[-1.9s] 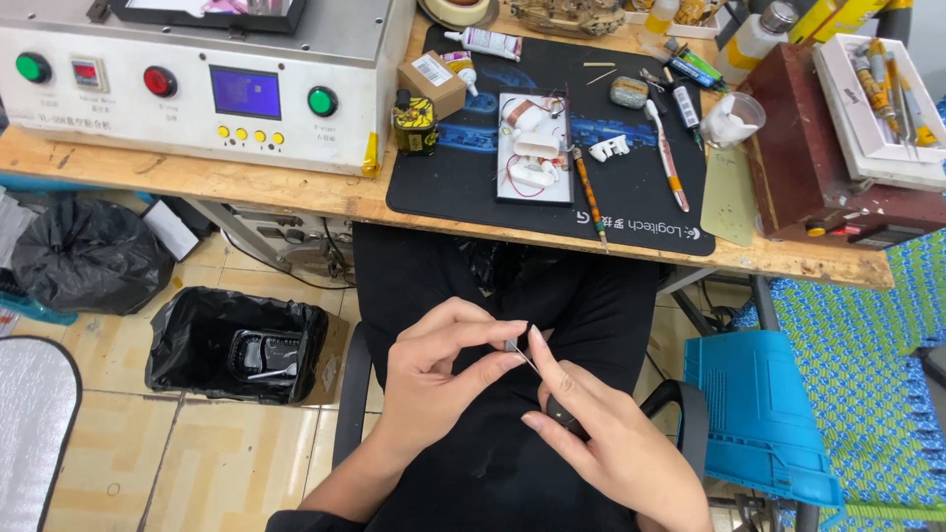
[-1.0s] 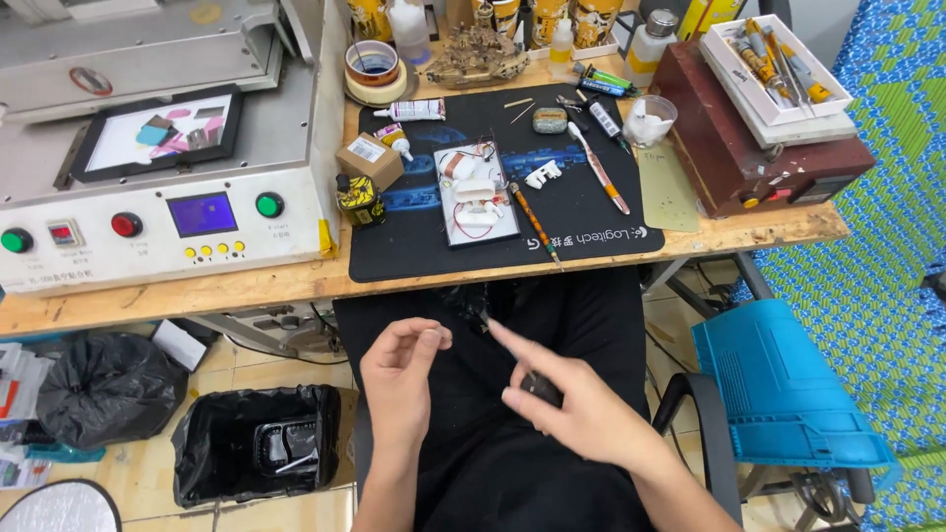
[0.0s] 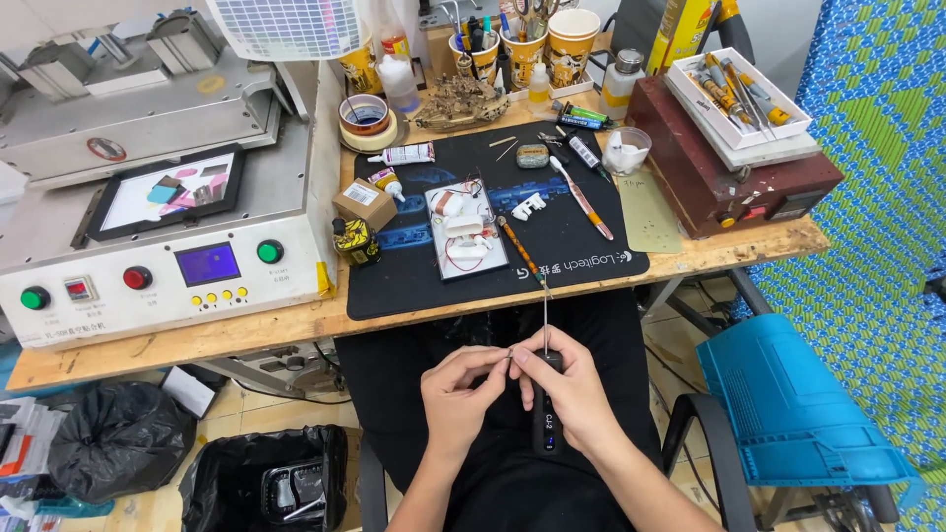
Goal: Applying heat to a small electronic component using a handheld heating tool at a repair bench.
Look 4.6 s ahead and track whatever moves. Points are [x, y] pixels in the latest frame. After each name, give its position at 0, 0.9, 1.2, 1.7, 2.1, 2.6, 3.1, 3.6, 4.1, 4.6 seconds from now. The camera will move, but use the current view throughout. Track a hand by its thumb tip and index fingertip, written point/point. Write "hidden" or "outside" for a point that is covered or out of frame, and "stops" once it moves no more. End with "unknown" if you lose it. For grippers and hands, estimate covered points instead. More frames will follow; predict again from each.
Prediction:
black handheld heating tool: [545, 390] [557, 271] stops
tiny electronic component: [510, 352] [507, 254] stops
left hand: [507, 365]/[507, 354] [505, 263]/[505, 250] [508, 261]/[506, 251] [507, 263]/[503, 256] [509, 269]/[503, 260] [509, 270]/[504, 261] [507, 267]/[500, 257] stops
right hand: [514, 350]/[516, 363] [510, 255]/[509, 254] stops

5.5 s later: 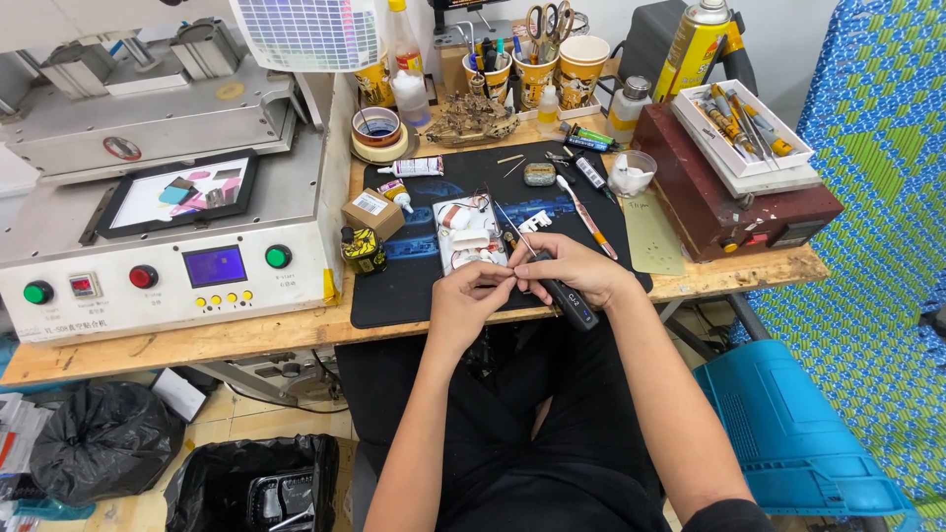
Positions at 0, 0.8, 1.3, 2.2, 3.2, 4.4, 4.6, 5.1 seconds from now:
right hand: [515, 274]/[509, 268] [514, 276]/[507, 265] [515, 274]/[506, 261] [517, 278]/[505, 262] [518, 278]/[502, 260] [520, 268]/[499, 249] stops

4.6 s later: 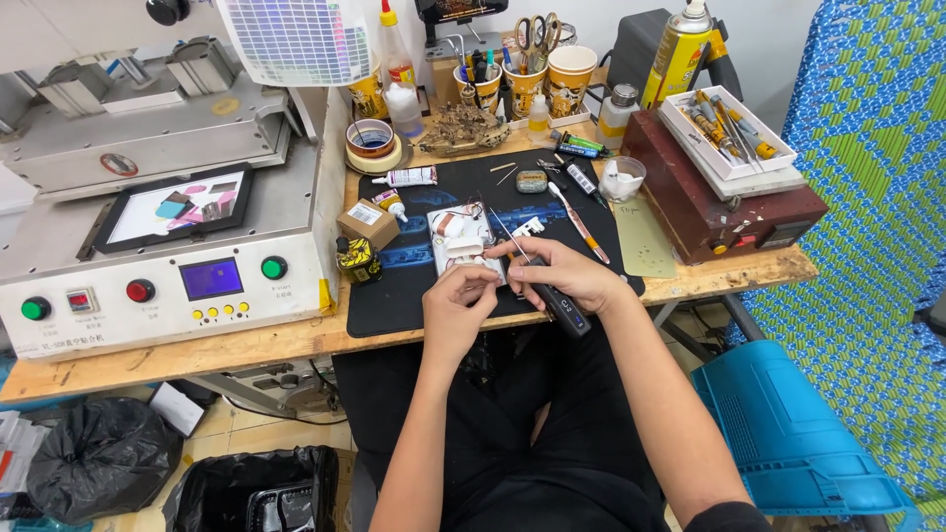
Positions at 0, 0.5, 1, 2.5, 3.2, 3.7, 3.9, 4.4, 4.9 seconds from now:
black handheld heating tool: [553, 297] [552, 296] [553, 296] [593, 202] [609, 225] stops
left hand: [493, 286]/[496, 276] [493, 287]/[496, 277] [493, 278]/[490, 270] [477, 270]/[483, 274] [481, 273]/[485, 274] [484, 274]/[488, 273] [496, 280]/[491, 264] stops
right hand: [512, 275]/[492, 256] [512, 274]/[493, 256] [513, 271]/[492, 255] [577, 227]/[592, 212] [498, 253]/[489, 242] [493, 279]/[487, 272] [497, 274]/[492, 270] stops

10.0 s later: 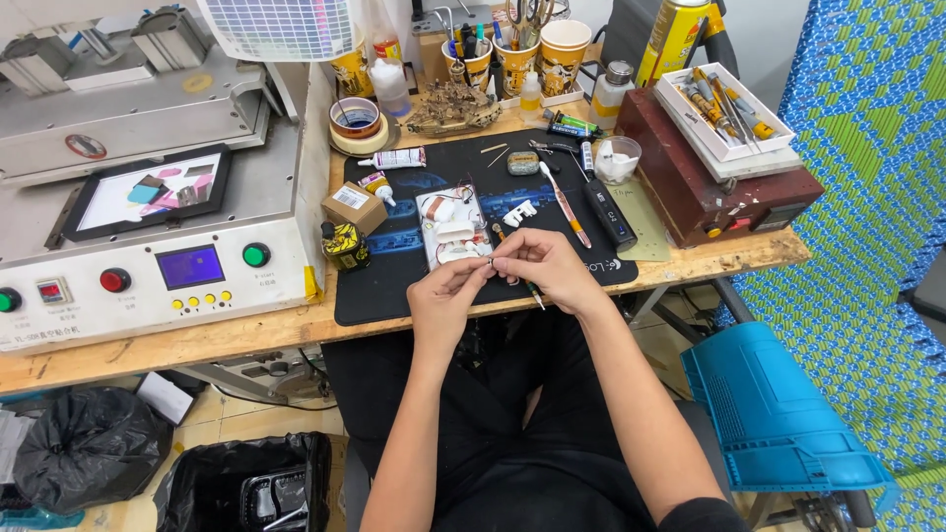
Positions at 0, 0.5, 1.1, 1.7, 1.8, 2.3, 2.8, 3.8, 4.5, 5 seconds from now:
orange-handled craft knife: [520, 267] [520, 267] [520, 267] [520, 267] [520, 267] [520, 267] [520, 267] [552, 217] [541, 221] [546, 227]
right hand: [494, 265]/[492, 255] [493, 268]/[492, 256] [493, 268]/[491, 258] [494, 269]/[492, 258] [493, 267]/[490, 256] [494, 267]/[493, 251] [494, 264]/[490, 252] [540, 225]/[536, 219] [509, 238]/[529, 222] [509, 240]/[532, 228]

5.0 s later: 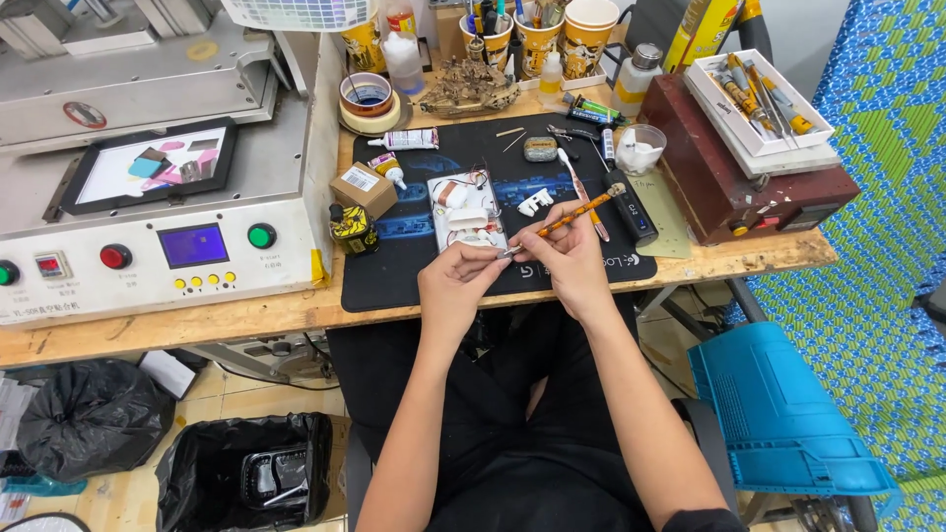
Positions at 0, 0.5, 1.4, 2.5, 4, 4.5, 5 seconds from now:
tiny electronic component: [503, 254] [502, 254] [501, 256] [490, 304] [514, 392] [508, 382] [508, 385]
orange-handled craft knife: [565, 220] [566, 224] [570, 230] [569, 307] [643, 429] [631, 418] [631, 410]
left hand: [506, 262]/[497, 252] [506, 263]/[494, 253] [504, 264]/[492, 255] [495, 306]/[482, 298] [516, 403]/[503, 396] [513, 392]/[499, 384] [510, 394]/[497, 384]
right hand: [526, 233]/[550, 221] [522, 237]/[546, 226] [527, 236]/[543, 232] [513, 304]/[515, 301] [551, 419]/[551, 404] [533, 411]/[543, 392] [546, 407]/[549, 389]

